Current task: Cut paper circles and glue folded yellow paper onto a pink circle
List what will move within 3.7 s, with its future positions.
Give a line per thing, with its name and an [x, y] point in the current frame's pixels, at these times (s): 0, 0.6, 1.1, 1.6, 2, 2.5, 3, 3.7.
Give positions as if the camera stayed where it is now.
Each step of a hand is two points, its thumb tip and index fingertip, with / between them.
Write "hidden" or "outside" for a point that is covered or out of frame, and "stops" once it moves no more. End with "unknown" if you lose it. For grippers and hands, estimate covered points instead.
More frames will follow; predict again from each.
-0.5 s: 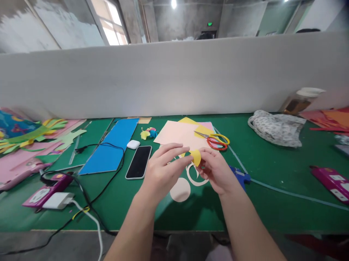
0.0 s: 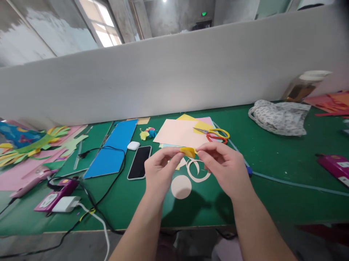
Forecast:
small yellow paper circle: [189, 152] [191, 155] [191, 154] [189, 153] [191, 155] [193, 152] [192, 163] [192, 162]
left hand: [182, 154]/[182, 151] [185, 156]/[187, 154] [187, 156]/[188, 156] [186, 154]/[187, 155] [189, 156]/[190, 157] [188, 152]/[189, 152] [189, 161]/[190, 163] [189, 159]/[190, 160]
right hand: [199, 152]/[197, 154] [196, 155]/[195, 158] [192, 155]/[191, 154] [192, 153]/[191, 155] [194, 153]/[194, 156] [196, 149]/[196, 150] [196, 159]/[196, 162] [195, 158]/[193, 161]

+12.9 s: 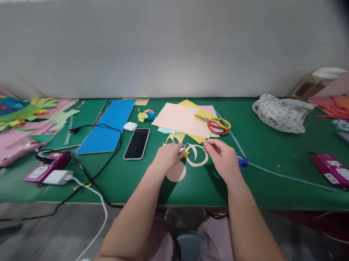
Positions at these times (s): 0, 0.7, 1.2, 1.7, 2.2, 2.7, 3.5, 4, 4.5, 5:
small yellow paper circle: [185, 154] [197, 150] [196, 152] [202, 145] [203, 147] [202, 146] [204, 143] stops
left hand: [185, 151]/[184, 150] [195, 147]/[196, 150] [194, 149]/[195, 153] [196, 148]/[197, 148] [198, 148]/[199, 148] [197, 146]/[198, 141] [201, 142]/[196, 136] [205, 144]/[199, 135] [203, 147]/[194, 128] [206, 155]/[196, 128]
right hand: [205, 144]/[202, 145] [204, 149]/[200, 148] [202, 152]/[199, 151] [209, 146]/[206, 146] [207, 148]/[204, 147] [208, 147]/[205, 148] [213, 145]/[210, 145] [212, 147]/[206, 146] stops

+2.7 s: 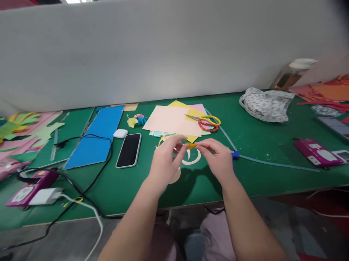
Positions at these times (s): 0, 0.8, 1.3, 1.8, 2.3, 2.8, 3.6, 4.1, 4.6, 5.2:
left hand: [186, 146]/[187, 141] [189, 142]/[185, 136] [192, 143]/[187, 135] [190, 147]/[181, 128] [194, 154]/[183, 129] [191, 148]/[178, 128] [190, 148]/[178, 128] [190, 148]/[179, 129] [192, 151]/[186, 130] [192, 148]/[184, 131]

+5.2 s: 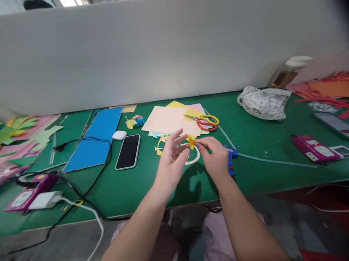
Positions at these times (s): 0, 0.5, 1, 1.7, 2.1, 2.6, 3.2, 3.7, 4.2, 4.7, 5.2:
left hand: [190, 148]/[182, 131] [186, 145]/[177, 129] [190, 147]/[183, 130] [192, 150]/[188, 134] [190, 148]/[184, 130] [186, 144]/[182, 134] [183, 144]/[177, 134] [187, 149]/[182, 136] [187, 146]/[182, 137] [188, 149]/[192, 142] [184, 145]/[187, 142]

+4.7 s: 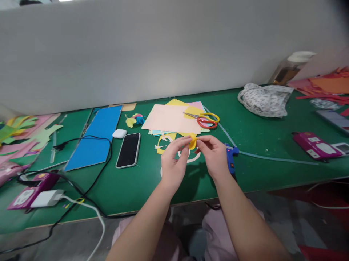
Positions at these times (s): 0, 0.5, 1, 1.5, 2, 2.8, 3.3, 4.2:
left hand: [188, 146]/[192, 140] [185, 143]/[187, 139] [187, 145]/[189, 143] [187, 146]/[189, 138] [191, 148]/[193, 140] [195, 151]/[193, 140] [193, 151]/[192, 143] [192, 147]/[191, 141]

